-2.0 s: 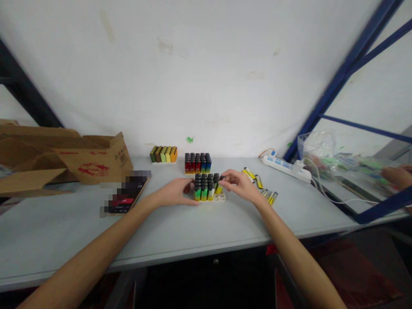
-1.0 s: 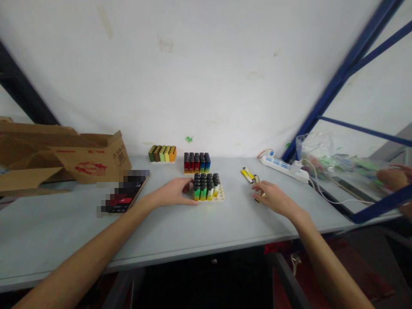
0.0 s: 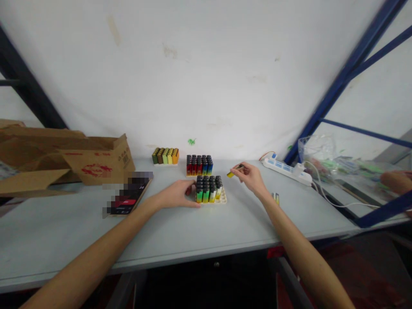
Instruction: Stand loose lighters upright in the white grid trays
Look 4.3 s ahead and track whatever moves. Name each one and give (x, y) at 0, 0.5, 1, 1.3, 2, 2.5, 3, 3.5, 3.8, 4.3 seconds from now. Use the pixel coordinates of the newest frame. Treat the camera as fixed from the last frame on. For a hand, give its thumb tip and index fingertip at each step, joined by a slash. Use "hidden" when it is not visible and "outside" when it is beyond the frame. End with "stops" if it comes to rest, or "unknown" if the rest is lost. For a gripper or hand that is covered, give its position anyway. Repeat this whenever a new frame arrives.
yellow and white lighter: (234, 172) (232, 175) (236, 175) (235, 173) (236, 175) (233, 172) (224, 194) (218, 190) (217, 191) hidden
right hand: (231, 170)/(233, 171) (228, 173)/(230, 177) (230, 172)/(236, 183) (229, 172)/(237, 182) (232, 175)/(237, 183) (231, 171)/(229, 174) (225, 194)/(226, 191) (218, 196)/(220, 192) (215, 196)/(224, 195) (273, 195)/(277, 189)

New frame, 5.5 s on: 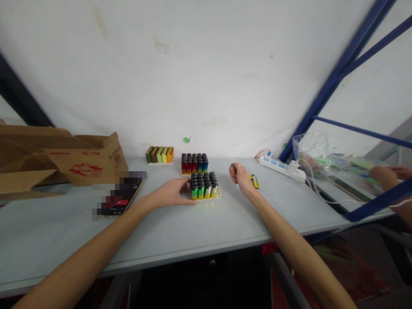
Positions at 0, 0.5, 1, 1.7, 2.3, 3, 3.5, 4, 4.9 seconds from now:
yellow and white lighter: (234, 170) (234, 170) (233, 171) (226, 177) (220, 180) stops
yellow and white lighter: (255, 181) (255, 181) (255, 181) (255, 181) (255, 181) (255, 181) (255, 177) (257, 173) (234, 171)
right hand: (232, 164)/(234, 173) (233, 164)/(235, 173) (234, 162)/(233, 174) (221, 175)/(223, 176) (218, 181)/(221, 184) (217, 186)/(220, 187) (245, 174)/(245, 171) (251, 171)/(253, 172) (227, 169)/(235, 179)

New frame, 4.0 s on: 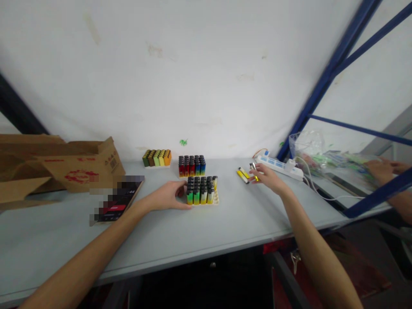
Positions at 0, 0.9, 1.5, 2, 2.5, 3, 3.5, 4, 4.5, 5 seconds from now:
yellow and white lighter: (254, 173) (231, 172) (218, 183) (216, 186) (217, 186) hidden hidden hidden hidden hidden
yellow and white lighter: (245, 173) (245, 173) (245, 173) (245, 173) (245, 173) (241, 175) (239, 177) (239, 167) (233, 173) (231, 169)
yellow and white lighter: (243, 177) (243, 177) (243, 177) (243, 177) (243, 177) (238, 178) (233, 179) stops
right hand: (249, 171)/(251, 171) (225, 170)/(233, 180) (219, 178)/(218, 177) (218, 183)/(220, 180) (219, 185)/(221, 184) (233, 169)/(234, 172) (233, 179)/(237, 178) (234, 168)/(235, 167) (227, 171)/(236, 183) (228, 169)/(227, 173)

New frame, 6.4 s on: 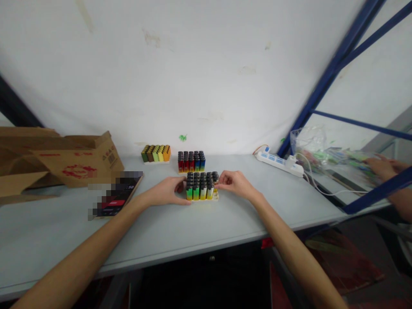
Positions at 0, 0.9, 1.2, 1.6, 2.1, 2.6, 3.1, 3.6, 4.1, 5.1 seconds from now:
white grid tray of green and yellow lighters: (202, 187) (203, 187) (203, 187) (202, 187) (202, 187) (203, 186) (203, 185) (203, 185) (193, 178) (193, 174)
yellow and white lighter: hidden (238, 168) (235, 169) (237, 167) (237, 168) (225, 182) (218, 186) (215, 186) hidden hidden
left hand: (192, 203)/(189, 189) (192, 203)/(188, 189) (192, 203)/(188, 190) (192, 203)/(187, 189) (192, 203)/(186, 190) (193, 202)/(188, 189) (193, 202)/(189, 188) (193, 202)/(189, 188) (185, 193)/(178, 184) (188, 189)/(183, 185)
right hand: (214, 187)/(221, 186) (230, 167)/(233, 166) (231, 165)/(233, 169) (230, 164)/(241, 175) (229, 166)/(237, 176) (224, 176)/(223, 177) (219, 188)/(219, 183) (214, 186)/(220, 185) (205, 189)/(207, 169) (199, 188)/(199, 174)

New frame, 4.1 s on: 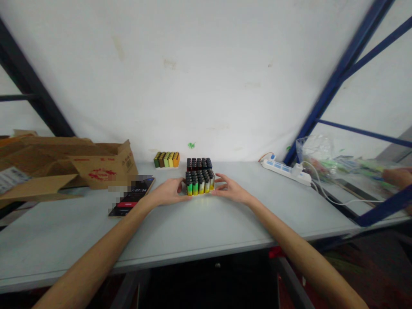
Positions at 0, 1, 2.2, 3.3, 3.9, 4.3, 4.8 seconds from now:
left hand: (193, 197)/(186, 188) (195, 194)/(190, 190) (175, 179)/(174, 182) (178, 179)/(177, 180) (183, 163)/(196, 174) (188, 167)/(195, 172) (198, 201)/(193, 174)
right hand: (211, 194)/(213, 175) (206, 193)/(206, 180) (234, 172)/(232, 175) (232, 173)/(231, 176) (217, 162)/(202, 163) (217, 165)/(209, 164) (211, 169)/(210, 160)

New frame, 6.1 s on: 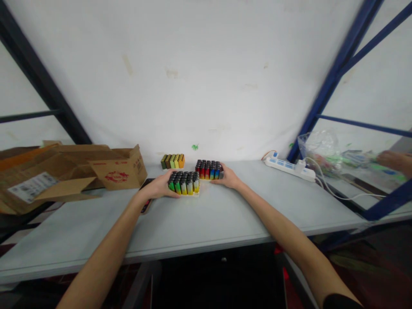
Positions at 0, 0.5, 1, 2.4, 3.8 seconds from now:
white grid tray of green and yellow lighters: (185, 184) (198, 185) (199, 185) (237, 182) (242, 182)
white grid tray of red and blue lighters: (209, 170) (207, 165) (200, 164) stops
left hand: (180, 196)/(180, 173) (194, 197)/(194, 176) (196, 198)/(196, 173) (229, 177)/(224, 175) (247, 194)/(239, 170)
right hand: (211, 182)/(216, 162) (209, 176)/(212, 159) (205, 176)/(206, 156) (231, 167)/(231, 173) (250, 169)/(244, 173)

